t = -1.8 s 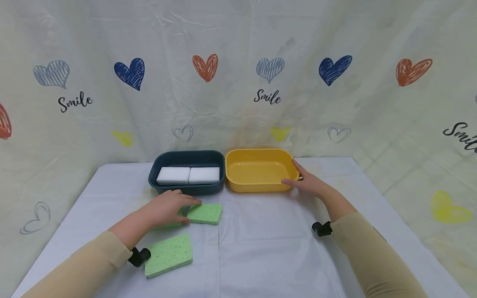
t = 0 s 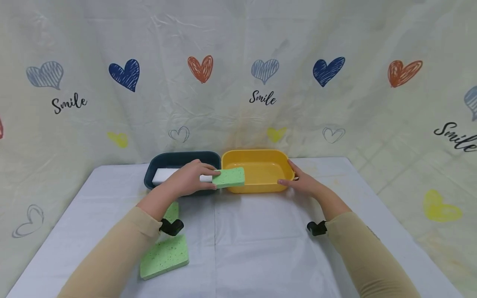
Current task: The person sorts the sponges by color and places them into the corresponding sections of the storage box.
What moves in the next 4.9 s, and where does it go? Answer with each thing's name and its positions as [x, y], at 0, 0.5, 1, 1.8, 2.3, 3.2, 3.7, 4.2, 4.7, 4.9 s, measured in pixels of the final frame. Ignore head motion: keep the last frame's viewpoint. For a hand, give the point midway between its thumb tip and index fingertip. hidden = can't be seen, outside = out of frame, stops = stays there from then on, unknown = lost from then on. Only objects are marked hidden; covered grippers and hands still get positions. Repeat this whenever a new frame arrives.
green sponge: [229, 177] [245, 169] [257, 174] stops
green sponge: [171, 214] [171, 214] [171, 214] [171, 214] [171, 214] [171, 214] [171, 214] [171, 214] [155, 216] [155, 216]
left hand: [225, 182] [245, 171] [258, 174] [261, 169] [261, 166] [226, 176] [189, 198] [158, 214] [155, 220] [154, 220]

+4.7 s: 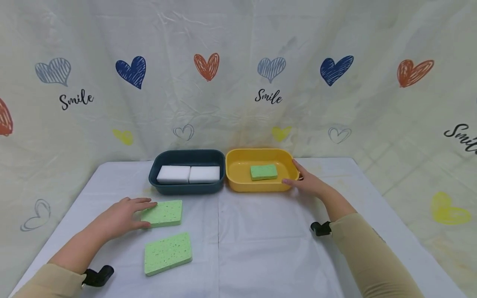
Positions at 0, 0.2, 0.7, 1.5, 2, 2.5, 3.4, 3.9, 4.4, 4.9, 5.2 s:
green sponge: [162, 214] [161, 213] [162, 214] [167, 210] [181, 198] [211, 180] [263, 166] [278, 168] stops
left hand: [160, 217] [159, 217] [157, 219] [160, 213] [172, 201] [203, 183] [259, 166] [275, 168] [274, 170] [270, 165] [265, 166]

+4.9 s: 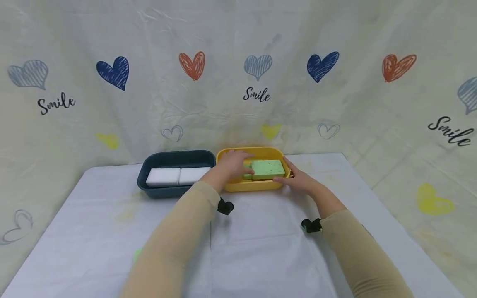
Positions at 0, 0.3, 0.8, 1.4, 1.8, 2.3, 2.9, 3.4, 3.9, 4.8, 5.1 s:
green sponge: [138, 254] [138, 254] [138, 254] [138, 254] [138, 254] [161, 258] [164, 256] [182, 233] [189, 226] [184, 225] [184, 225]
left hand: [261, 164] [255, 165] [242, 172] [206, 192] [185, 219] [181, 250] [180, 255] [195, 233] [203, 227] [180, 229] [178, 230]

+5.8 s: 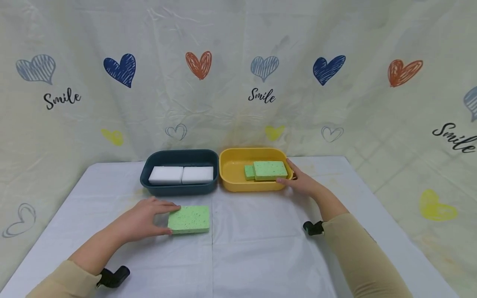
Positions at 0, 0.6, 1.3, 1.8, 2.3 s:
green sponge: [189, 219] [206, 197] [232, 169] [239, 168] [241, 169]
left hand: [182, 222] [199, 200] [228, 170] [238, 169] [238, 170]

